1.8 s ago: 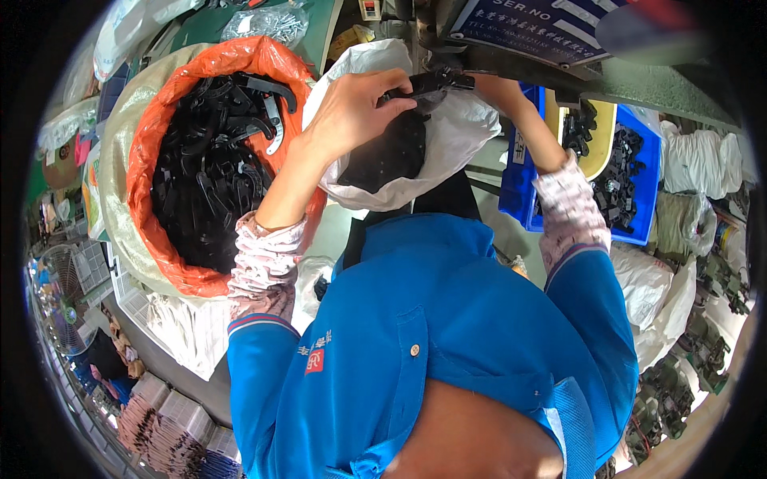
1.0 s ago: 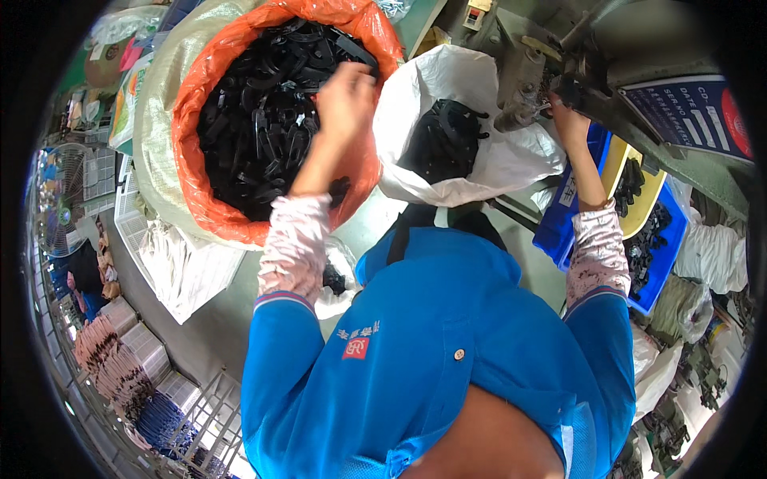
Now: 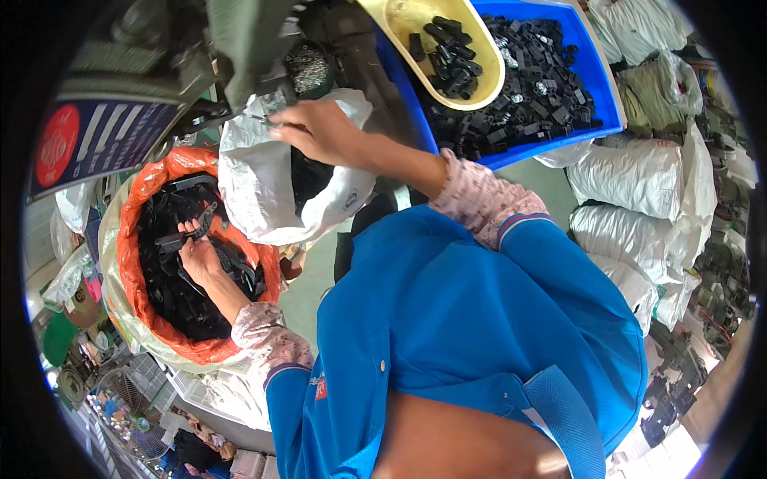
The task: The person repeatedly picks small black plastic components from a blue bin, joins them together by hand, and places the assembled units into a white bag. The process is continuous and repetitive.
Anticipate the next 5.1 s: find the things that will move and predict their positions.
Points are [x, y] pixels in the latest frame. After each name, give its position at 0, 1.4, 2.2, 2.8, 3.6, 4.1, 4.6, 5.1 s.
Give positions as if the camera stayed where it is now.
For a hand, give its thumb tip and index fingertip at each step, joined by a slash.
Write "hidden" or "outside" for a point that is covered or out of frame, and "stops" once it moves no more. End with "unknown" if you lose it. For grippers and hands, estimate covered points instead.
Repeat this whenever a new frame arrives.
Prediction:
curved black plastic lever: [192, 232] [469, 150] [512, 114] [513, 103] [511, 103] [492, 112] [471, 110] [443, 100]
small black plastic block: hidden [485, 141] [531, 118] [531, 111] [532, 101] [517, 106] [492, 98] [478, 90]
small metal coil spring: hidden hidden [536, 113] [538, 107] [549, 90] [525, 97] [490, 89] [464, 90]
left hand: [188, 238]/[179, 226] [491, 139]/[480, 121] [537, 114]/[530, 110] [533, 109]/[528, 104] [537, 110]/[529, 88] [518, 119]/[510, 93] [494, 106]/[487, 83] [462, 100]/[459, 91]
right hand: [283, 136]/[281, 123] [508, 91]/[508, 90] [546, 112]/[536, 107] [548, 111]/[542, 104] [561, 102]/[554, 94] [535, 102]/[529, 94] [514, 90]/[492, 97] [498, 92]/[488, 86]

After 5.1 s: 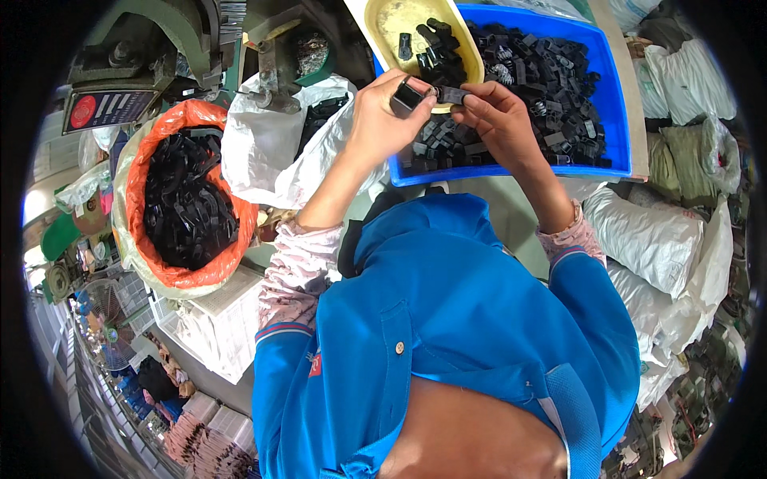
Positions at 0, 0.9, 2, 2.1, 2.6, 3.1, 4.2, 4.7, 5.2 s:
curved black plastic lever: [406, 99] [406, 141] [404, 116] [399, 119] [325, 122] [283, 123] [245, 102] stops
small black plastic block: [451, 95] [461, 73] [418, 100] [410, 104] hidden hidden hidden hidden hidden
small metal coil spring: [433, 92] [450, 87] hidden hidden hidden hidden hidden hidden hidden
black plastic hinge piece: hidden hidden hidden hidden [413, 38] [304, 93] [271, 82] [285, 82] [344, 68]
left hand: [428, 102]/[425, 92] [424, 118]/[431, 101] [418, 125]/[403, 112] [409, 130]/[392, 122] [337, 127]/[321, 135] [292, 135]/[277, 141] [251, 109]/[243, 98] [252, 115]/[248, 104] [253, 114]/[247, 105]
right hand: [471, 100]/[464, 92] [480, 61]/[461, 53] [422, 108]/[423, 108] [414, 109]/[413, 107] [424, 41]/[409, 32] [314, 99]/[298, 83] [277, 90]/[271, 75] [294, 78]/[295, 69] [346, 60]/[339, 50]

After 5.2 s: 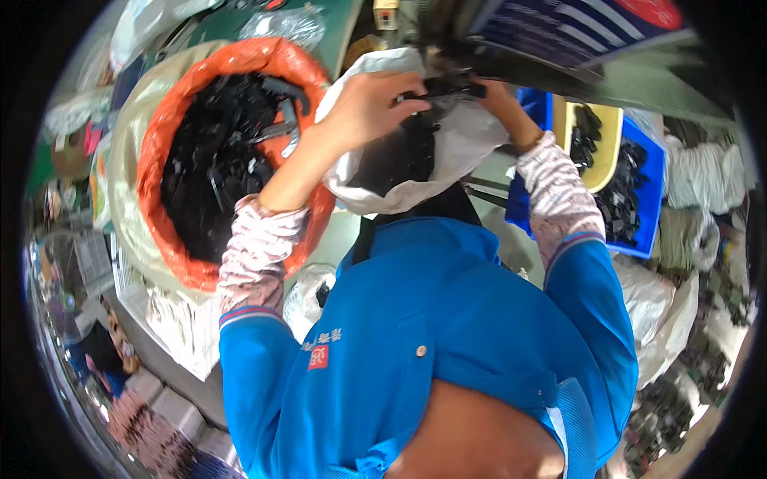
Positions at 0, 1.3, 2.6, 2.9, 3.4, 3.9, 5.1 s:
curved black plastic lever: hidden [299, 153] [552, 236] [562, 217] [588, 203] [593, 205] [602, 215]
small black plastic block: hidden hidden [570, 235] [573, 225] [596, 214] [600, 215] hidden
left hand: [425, 107]/[420, 92] [300, 136]/[290, 122] [575, 224]/[571, 215] [580, 218]/[580, 205] [601, 219]/[598, 204] [606, 223]/[601, 208] [610, 235]/[611, 220]
right hand: [469, 82]/[465, 68] [453, 81]/[450, 83] [590, 239]/[594, 227] [573, 200]/[576, 195] [612, 224]/[608, 219] [609, 228]/[609, 215] [614, 234]/[609, 226]

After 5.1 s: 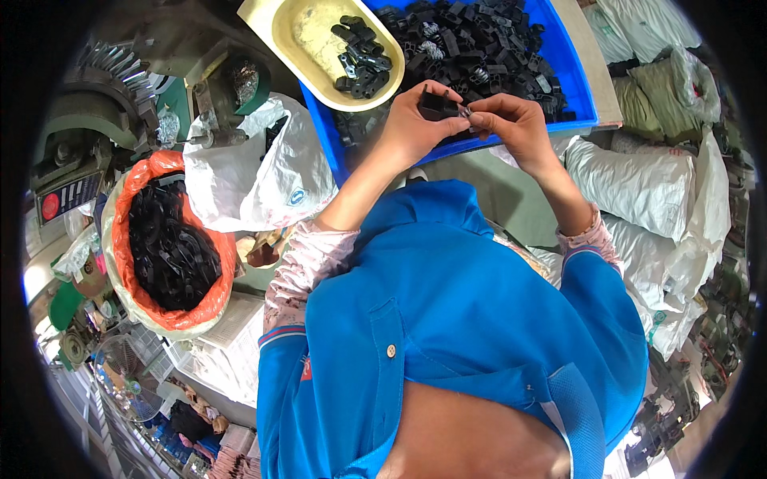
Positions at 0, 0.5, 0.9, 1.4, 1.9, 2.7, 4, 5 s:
curved black plastic lever: [433, 107] [447, 102] [451, 114] [425, 89] [384, 116] [293, 163] [319, 190] [330, 187]
small black plastic block: hidden hidden hidden [463, 84] [411, 101] [332, 127] [326, 106] [331, 137]
small metal coil spring: [465, 113] [483, 114] [503, 71] [501, 73] [433, 88] [312, 134] [317, 120] hidden
left hand: [466, 123]/[458, 103] [478, 107]/[469, 102] [472, 71]/[467, 71] [462, 92]/[454, 71] [415, 115]/[402, 92] [307, 145]/[302, 141] [319, 164]/[318, 144] [338, 167]/[334, 149]
right hand: [475, 116]/[468, 110] [486, 122]/[482, 117] [509, 74]/[510, 66] [510, 76]/[505, 70] [435, 94]/[424, 89] [349, 118]/[339, 113] [337, 89]/[324, 90] [335, 126]/[332, 119]

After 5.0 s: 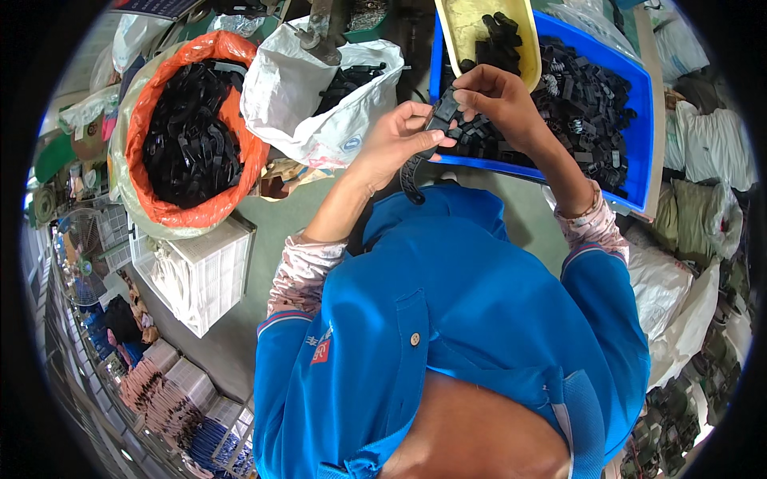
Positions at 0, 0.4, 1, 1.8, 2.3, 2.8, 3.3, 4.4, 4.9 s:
curved black plastic lever: [419, 150] [430, 118] [411, 109] [359, 85] [319, 76] [297, 59] [306, 37] hidden hidden
black plastic hinge piece: hidden hidden [490, 74] [458, 48] [351, 51] [327, 40] [339, 25] hidden hidden
left hand: [441, 135]/[439, 118] [447, 134]/[435, 105] [412, 125]/[399, 118] [365, 96]/[347, 99] [321, 94]/[309, 95] [296, 72]/[289, 65] [302, 50]/[303, 34] [277, 71]/[273, 60] [253, 97]/[247, 96]
right hand: [458, 99]/[455, 91] [452, 116]/[451, 118] [500, 75]/[492, 66] [462, 57]/[457, 44] [361, 58]/[351, 44] [330, 50]/[323, 33] [334, 34]/[333, 24] [399, 17]/outside [339, 18]/[340, 19]

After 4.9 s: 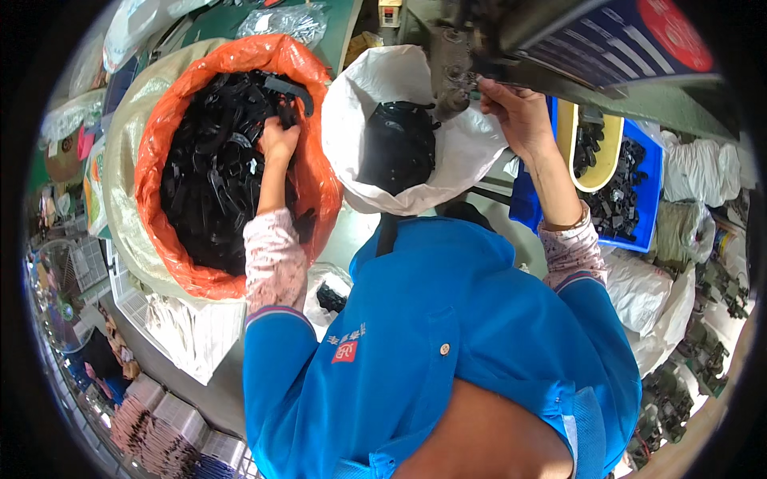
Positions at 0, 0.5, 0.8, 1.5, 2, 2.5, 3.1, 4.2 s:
curved black plastic lever: [285, 114] [282, 160] [395, 168] [543, 208] [560, 204] [580, 204] [587, 209] [564, 169]
small black plastic block: hidden hidden hidden [562, 216] [576, 221] [596, 212] [598, 211] [584, 180]
small metal coil spring: hidden hidden hidden hidden hidden [609, 205] [605, 212] [580, 176]
left hand: [295, 125]/[284, 122] [261, 156]/[265, 134] [385, 129]/[380, 136] [560, 220]/[559, 201] [575, 217]/[576, 202] [591, 220]/[593, 203] [598, 221]/[601, 205] [584, 184]/[576, 170]
right hand: [486, 82]/[484, 82] [440, 80]/[441, 78] [501, 164]/[498, 154] [568, 214]/[568, 210] [586, 188]/[586, 185] [614, 211]/[610, 210] [610, 216]/[609, 218] [598, 185]/[590, 171]

